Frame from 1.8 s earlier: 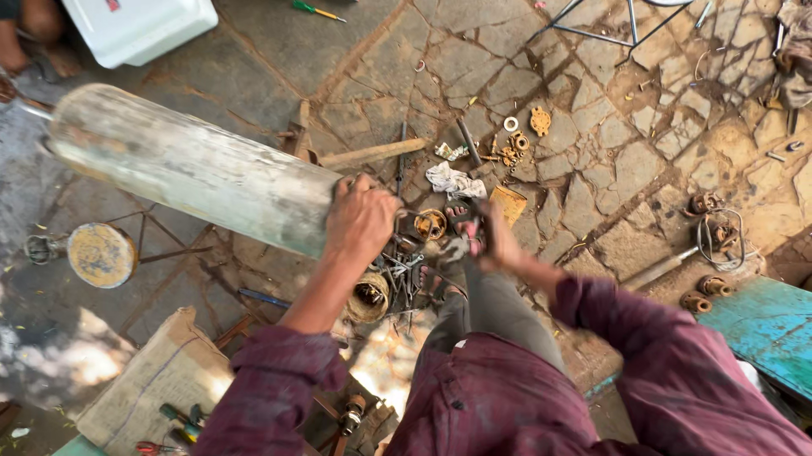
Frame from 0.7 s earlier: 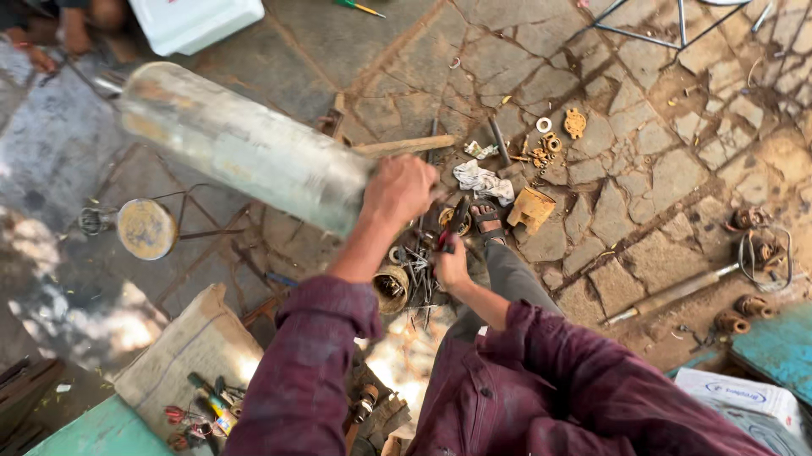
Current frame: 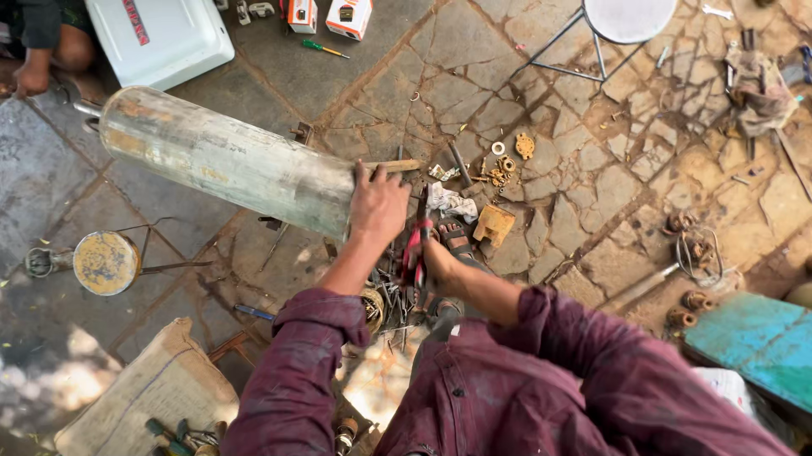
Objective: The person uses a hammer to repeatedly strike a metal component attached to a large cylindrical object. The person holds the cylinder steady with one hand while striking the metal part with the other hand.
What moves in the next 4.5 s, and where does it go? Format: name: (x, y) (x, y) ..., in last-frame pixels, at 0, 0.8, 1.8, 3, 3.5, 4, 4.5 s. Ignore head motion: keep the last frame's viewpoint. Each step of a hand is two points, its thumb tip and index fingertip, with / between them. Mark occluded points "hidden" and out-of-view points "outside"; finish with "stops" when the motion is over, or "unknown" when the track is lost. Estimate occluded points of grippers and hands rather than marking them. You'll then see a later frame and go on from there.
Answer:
red and black handled pliers: (416, 243) (460, 142) (434, 233) (462, 156) (461, 156) (457, 159) (456, 227)
dark L-shaped hex key: (414, 185) (429, 181) (424, 210) (430, 182) (432, 181) (415, 177) (426, 175)
left hand: (401, 195)/(396, 184) (414, 174)/(406, 186) (413, 183)/(409, 146) (411, 178)/(399, 190) (414, 178)/(404, 189) (405, 178)/(390, 141) (398, 196)/(388, 160)
right hand: (415, 258)/(414, 262) (452, 132)/(458, 109) (429, 255)/(429, 260) (453, 145)/(455, 119) (453, 152)/(455, 119) (450, 153)/(459, 132) (442, 246)/(442, 247)

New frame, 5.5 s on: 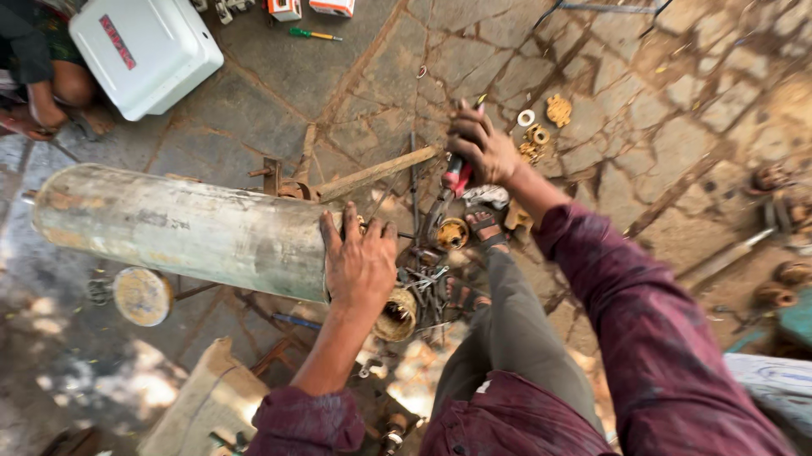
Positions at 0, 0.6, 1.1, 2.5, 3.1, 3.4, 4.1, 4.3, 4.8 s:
red and black handled pliers: (454, 176) (461, 187) (438, 274) (499, 259) (463, 176) (454, 154) (447, 165) (448, 151) (442, 218)
dark L-shaped hex key: (407, 236) (416, 232) (404, 206) (409, 221) (416, 226) (412, 227) (394, 225) (406, 209) (412, 189)
left hand: (388, 239)/(387, 227) (378, 259)/(360, 213) (362, 268)/(329, 216) (400, 230)/(400, 217) (398, 237)/(397, 222) (396, 234)/(394, 224) (360, 276)/(318, 228) (365, 273)/(334, 234) (357, 270)/(325, 232)
right hand: (448, 174)/(449, 144) (451, 165)/(460, 152) (437, 281)/(432, 297) (490, 291)/(488, 261) (452, 171)/(453, 149) (450, 144)/(443, 128) (438, 128)/(440, 124) (441, 122)/(447, 117) (445, 234)/(445, 213)

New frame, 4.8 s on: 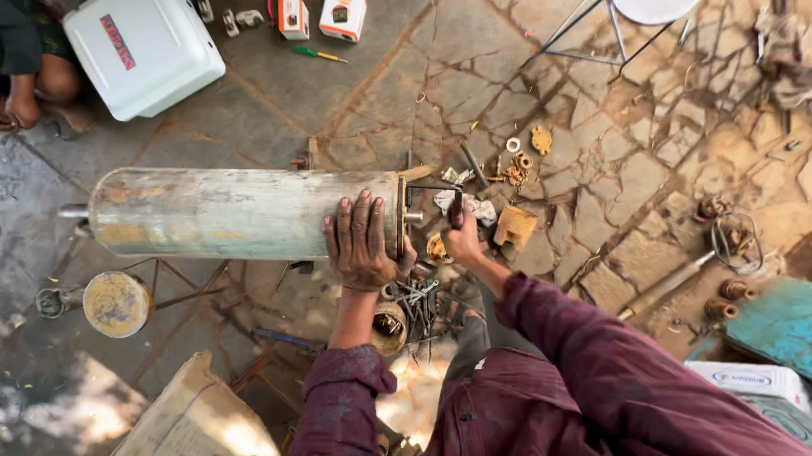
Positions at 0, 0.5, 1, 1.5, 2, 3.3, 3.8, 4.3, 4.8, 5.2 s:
red and black handled pliers: (457, 213) (470, 214) (452, 245) (525, 236) (529, 216) (462, 120) (479, 121) (469, 235) (467, 225) (470, 214)
dark L-shaped hex key: (431, 186) (428, 166) (437, 188) (439, 196) (441, 202) (442, 169) (442, 180) (434, 188) (432, 180) (444, 164)
left hand: (408, 230)/(383, 195) (406, 218)/(377, 180) (417, 196)/(415, 177) (445, 203)/(444, 196) (438, 209)/(433, 200) (428, 187)/(429, 185) (417, 208)/(389, 175) (417, 227)/(388, 190) (417, 225)/(385, 188) (418, 215)/(387, 177)
right hand: (459, 227)/(459, 208) (463, 223)/(465, 239) (443, 267)/(447, 276) (522, 261)/(518, 265) (528, 245)/(524, 237) (448, 120)/(452, 111) (466, 106)/(475, 93) (463, 263)/(464, 263) (455, 241)/(472, 237) (459, 243)/(460, 235)

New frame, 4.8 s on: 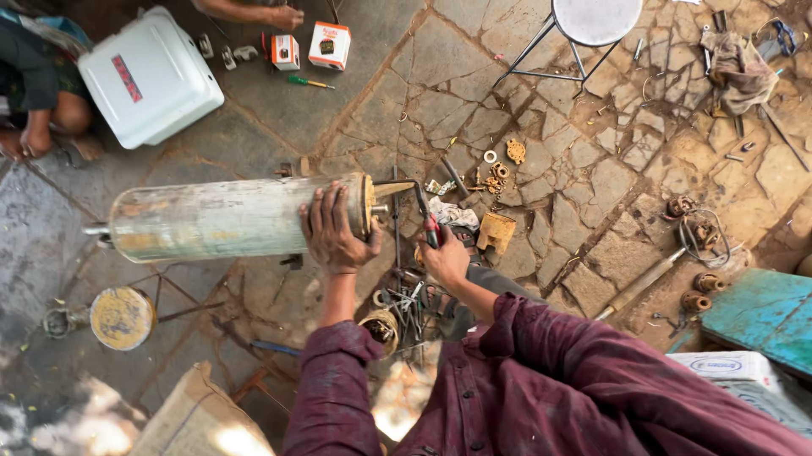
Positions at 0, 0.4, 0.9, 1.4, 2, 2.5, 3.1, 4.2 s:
red and black handled pliers: (429, 224) (432, 214) (428, 224) (452, 246) (483, 229) (483, 226) (486, 186) (431, 147)
dark L-shaped hex key: (395, 182) (403, 169) (390, 180) (427, 180) (415, 194) (414, 199) hidden (405, 183)
left hand: (374, 220)/(344, 187) (375, 212)/(346, 177) (373, 213)/(348, 180) (420, 194)/(418, 192) (413, 198)/(409, 208) (407, 204)/(410, 196) (397, 205)/(402, 190) (420, 211)/(403, 188)
right hand: (417, 238)/(435, 236) (422, 242)/(424, 235) (422, 242)/(426, 256) (454, 269)/(450, 273) (483, 247)/(471, 246) (481, 244)/(473, 245) (490, 198)/(483, 170) (420, 124)/(420, 114)

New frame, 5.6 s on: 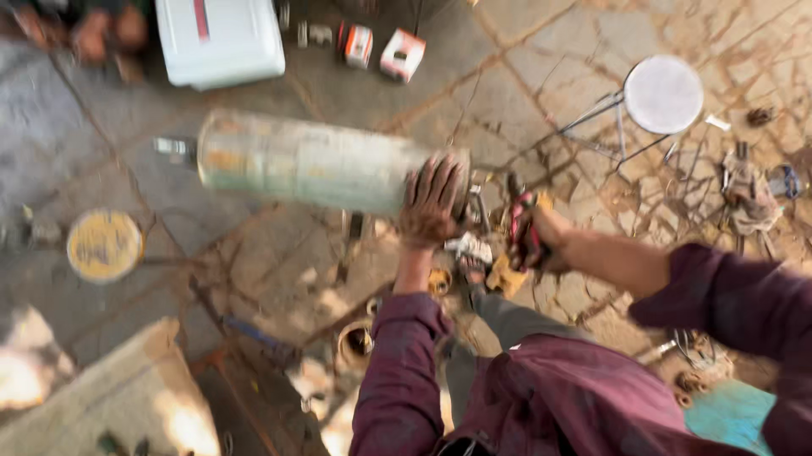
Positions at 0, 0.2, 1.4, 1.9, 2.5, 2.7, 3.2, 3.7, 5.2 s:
red and black handled pliers: (519, 218) (498, 215) (503, 216) (501, 185) (483, 135) (466, 127) (466, 124) (473, 157) (466, 204)
dark L-shaped hex key: (481, 203) (481, 203) hidden hidden (439, 184) (446, 168) (440, 158) (450, 178) (446, 167)
left hand: (470, 203)/(451, 156) (440, 191)/(421, 156) (435, 194)/(438, 181) (442, 196)/(438, 185) (430, 195)/(429, 184) (423, 195)/(427, 184) (436, 190)/(407, 157) (446, 176)/(407, 136) (443, 193)/(407, 153)
right hand: (515, 218)/(513, 228) (489, 230)/(489, 237) (503, 244)/(487, 241) (504, 214)/(495, 191) (477, 113)/(478, 110) (454, 92)/(460, 104) (456, 96)/(460, 98) (461, 136)/(464, 123) (463, 211)/(460, 213)

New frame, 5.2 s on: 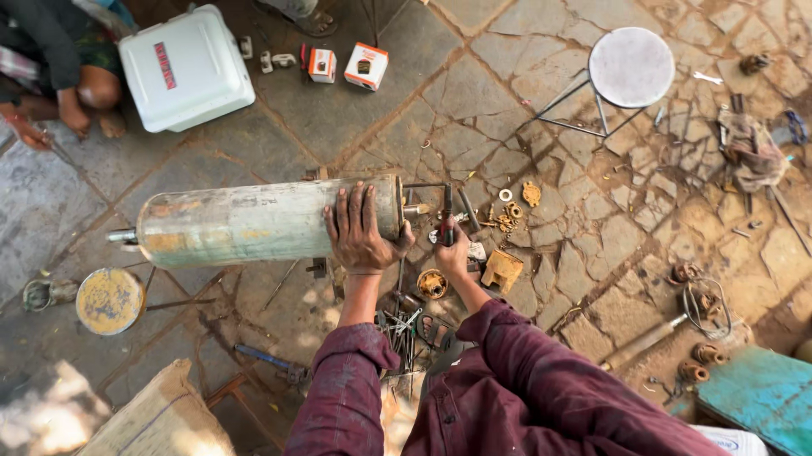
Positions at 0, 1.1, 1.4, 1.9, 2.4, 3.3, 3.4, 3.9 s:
red and black handled pliers: (448, 219) (456, 219) (454, 225) (506, 222) (487, 210) (443, 193) (445, 191) (441, 200)
dark L-shaped hex key: (425, 185) (423, 176) (411, 190) (404, 246) (397, 247) (408, 247) (413, 243) (411, 250)
left hand: (407, 218)/(370, 182) (424, 223)/(403, 199) (432, 188)/(436, 189) (419, 249)/(414, 238) (410, 247)/(404, 239) stops
right hand: (445, 226)/(443, 229) (453, 248)/(460, 252) (460, 252)/(459, 241) (507, 250)/(498, 232) (496, 230)/(486, 199) (438, 170)/(433, 173) (439, 171)/(434, 174) (431, 174)/(433, 179)

